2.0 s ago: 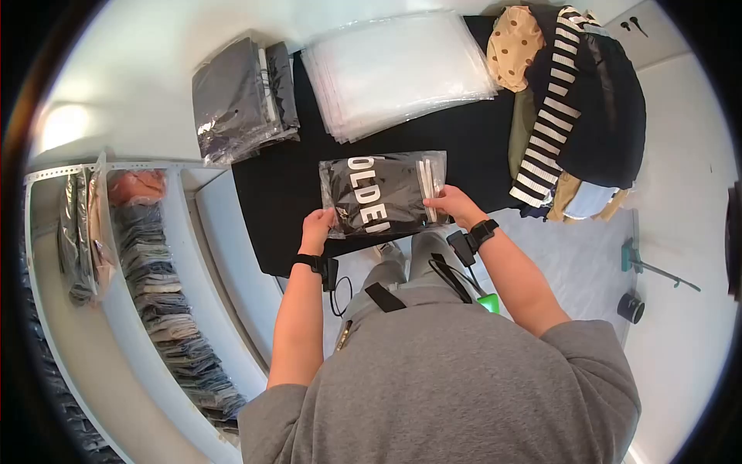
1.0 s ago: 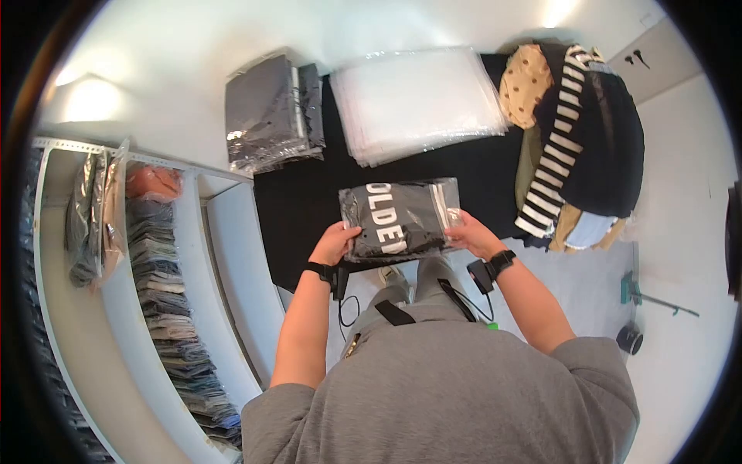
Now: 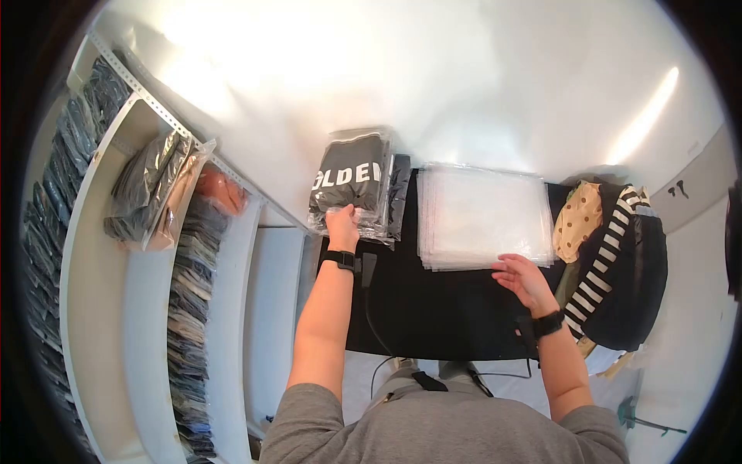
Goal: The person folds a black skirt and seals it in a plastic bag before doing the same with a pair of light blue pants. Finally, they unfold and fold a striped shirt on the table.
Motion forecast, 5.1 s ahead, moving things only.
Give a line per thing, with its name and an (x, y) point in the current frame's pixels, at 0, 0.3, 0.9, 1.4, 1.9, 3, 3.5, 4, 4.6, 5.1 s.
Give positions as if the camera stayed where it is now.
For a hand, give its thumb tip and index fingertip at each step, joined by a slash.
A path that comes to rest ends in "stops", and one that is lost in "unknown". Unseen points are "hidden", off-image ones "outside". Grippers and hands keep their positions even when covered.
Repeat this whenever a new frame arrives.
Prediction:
black skirt: (632, 282) (632, 282) (632, 282) (632, 282) (628, 278) (494, 404) (511, 380) (526, 344) (520, 334) (514, 343)
left hand: (353, 205)/(345, 201) (354, 216)/(352, 215) (367, 298)/(369, 295) (398, 291)/(399, 289) (471, 284)/(471, 279) (529, 363)/(541, 340) (546, 331)/(537, 320) (564, 242)/(544, 233) (465, 230)/(463, 221) (484, 317)/(476, 284)
right hand: (509, 259)/(501, 257) (534, 281)/(527, 278) (599, 325)/(594, 322) (654, 258)/(655, 251) (662, 242)/(661, 237) (558, 440)/(548, 449) (625, 409)/(615, 416) (604, 398)/(612, 387) (644, 315)/(652, 313) (645, 303)/(651, 284)

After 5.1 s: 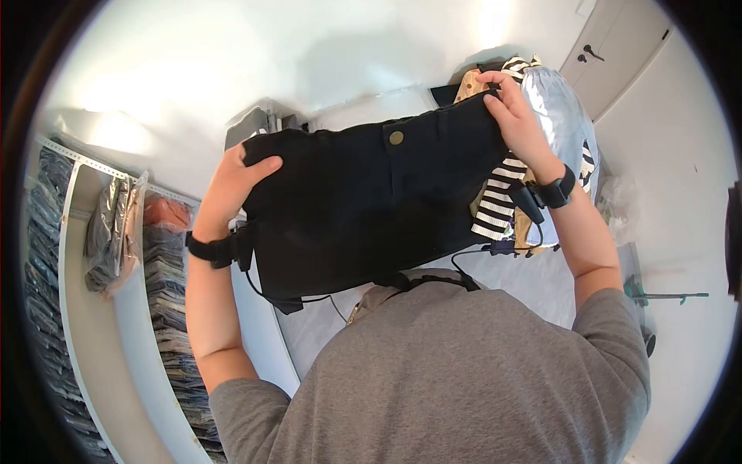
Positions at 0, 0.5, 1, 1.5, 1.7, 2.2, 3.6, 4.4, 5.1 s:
black skirt: (371, 197) (375, 214) (382, 218) (384, 217) (383, 217) (402, 209) (399, 199) (418, 209) (421, 200)
left hand: (282, 161)/(281, 148) (294, 195)/(292, 185) (303, 246)/(290, 240) (314, 254)/(303, 254) (314, 253)/(310, 248) (371, 234)/(366, 211) (362, 257)/(353, 233) (383, 240)/(379, 226) (395, 159)/(382, 141)
right hand: (485, 101)/(480, 82) (437, 149)/(427, 131) (464, 195)/(470, 189) (460, 210)/(470, 185) (456, 206)/(465, 189) (456, 203)/(461, 190) (355, 211)/(349, 195) (428, 175)/(433, 167) (447, 181)/(461, 173)

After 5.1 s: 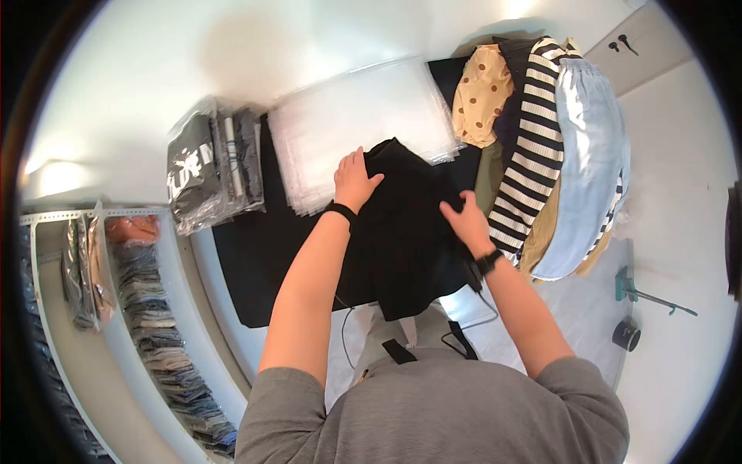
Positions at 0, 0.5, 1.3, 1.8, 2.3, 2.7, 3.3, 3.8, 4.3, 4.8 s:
black skirt: (412, 226) (411, 232) (359, 251) (332, 237) (342, 256) (345, 252) (347, 251) (390, 238) (392, 234) (388, 242)
left hand: (379, 174)/(361, 148) (381, 174)/(370, 162) (289, 223)/(282, 214) (224, 270)/(216, 255) (287, 294)/(278, 289) (296, 281)/(290, 283) (317, 293)/(293, 277) (411, 245)/(391, 223) (363, 265)/(358, 258) (371, 262)/(371, 255)
right hand: (446, 208)/(465, 195) (469, 253)/(489, 237) (431, 228)/(441, 207) (488, 254)/(482, 240) (417, 285)/(409, 278) (373, 296)/(363, 273) (362, 280)/(352, 256) (427, 216)/(417, 222) (414, 228)/(422, 210) (410, 231)/(413, 228)

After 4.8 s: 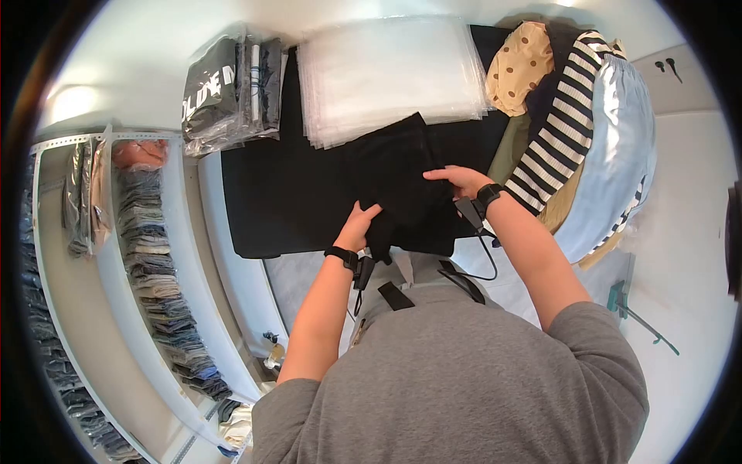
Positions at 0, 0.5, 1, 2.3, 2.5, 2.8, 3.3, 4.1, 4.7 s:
black skirt: (400, 186) (400, 187) (475, 204) (504, 219) (471, 214) (456, 211) (504, 225) (411, 243) (401, 221)
clear plastic bag: hidden hidden (381, 76) (395, 142) (391, 145) (389, 144) (396, 147) (395, 143) (365, 136)
left hand: (380, 203)/(380, 197) (345, 185)/(348, 184) (325, 118)/(324, 117) (385, 225)/(393, 204) (376, 222)/(394, 202) (372, 216)/(390, 195) (379, 213)/(382, 190) (362, 194)/(380, 169) (344, 193)/(342, 180)
right hand: (425, 178)/(428, 178) (433, 206)/(422, 191) (481, 238)/(489, 219) (518, 260)/(521, 237) (489, 249)/(486, 229) (481, 226)/(473, 216) (522, 251)/(517, 238) (441, 249)/(431, 239) (431, 216)/(422, 210)

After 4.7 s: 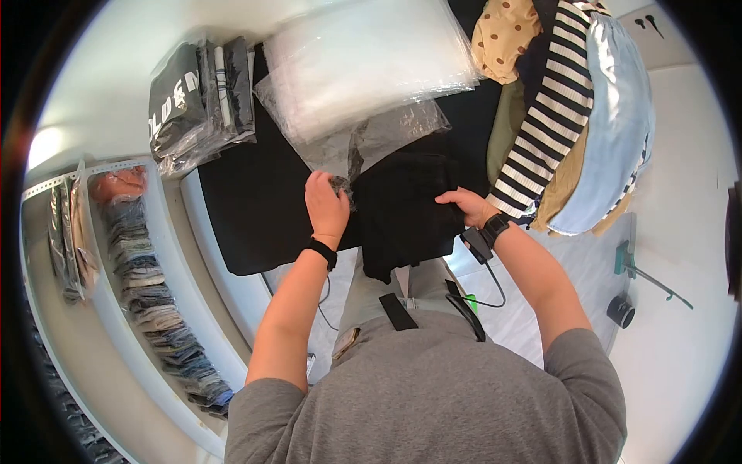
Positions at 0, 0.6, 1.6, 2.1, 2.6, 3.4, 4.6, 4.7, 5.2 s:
black skirt: (403, 211) (399, 166) (391, 159) (391, 155) (386, 149) (388, 144) (356, 114) (355, 116) (376, 112)
clear plastic bag: (350, 122) (337, 114) (337, 108) (334, 108) (324, 107) (333, 105) (305, 89) (303, 84) (312, 73)
left hand: (336, 189)/(331, 175) (336, 191)/(330, 198) (329, 187)/(327, 189) (330, 188)/(326, 190) (330, 185)/(326, 190) (331, 181)/(324, 189) (341, 131)/(334, 123) (348, 110)/(344, 91) (371, 81)/(370, 78)
right hand: (436, 201)/(424, 195) (439, 164)/(425, 168) (422, 176)/(421, 171) (357, 206)/(340, 192) (357, 198)/(339, 178) (426, 155)/(428, 159) (381, 154)/(385, 137) (376, 164)/(384, 149) (380, 162)/(384, 142)

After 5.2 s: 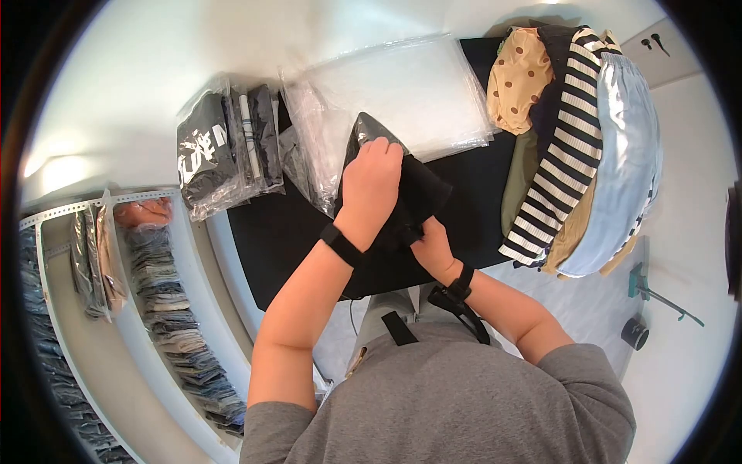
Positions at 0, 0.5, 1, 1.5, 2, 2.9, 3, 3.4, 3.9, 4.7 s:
black skirt: (400, 186) (396, 167) (401, 180) (390, 181) (381, 189) (372, 191) (373, 191) (371, 199) (358, 197) (352, 194)
clear plastic bag: (340, 145) (361, 148) (368, 156) (359, 158) (352, 175) (346, 177) (347, 177) (346, 180) (333, 176) (333, 176)
left hand: (396, 160)/(395, 158) (424, 188)/(431, 183) (369, 231)/(366, 228) (366, 239)/(373, 242) (377, 261)/(383, 265) (366, 258)/(368, 263) (366, 259)/(368, 264) (360, 260)/(364, 270) (410, 249)/(400, 243) (407, 251)/(398, 233)
right hand: (404, 228)/(407, 209) (415, 205)/(426, 190) (419, 206)/(412, 206) (413, 196)/(407, 199) (402, 210)/(405, 214) (380, 250)/(362, 245) (390, 247)/(374, 242) (404, 205)/(403, 213) (385, 214)/(382, 216) (369, 205)/(383, 200)

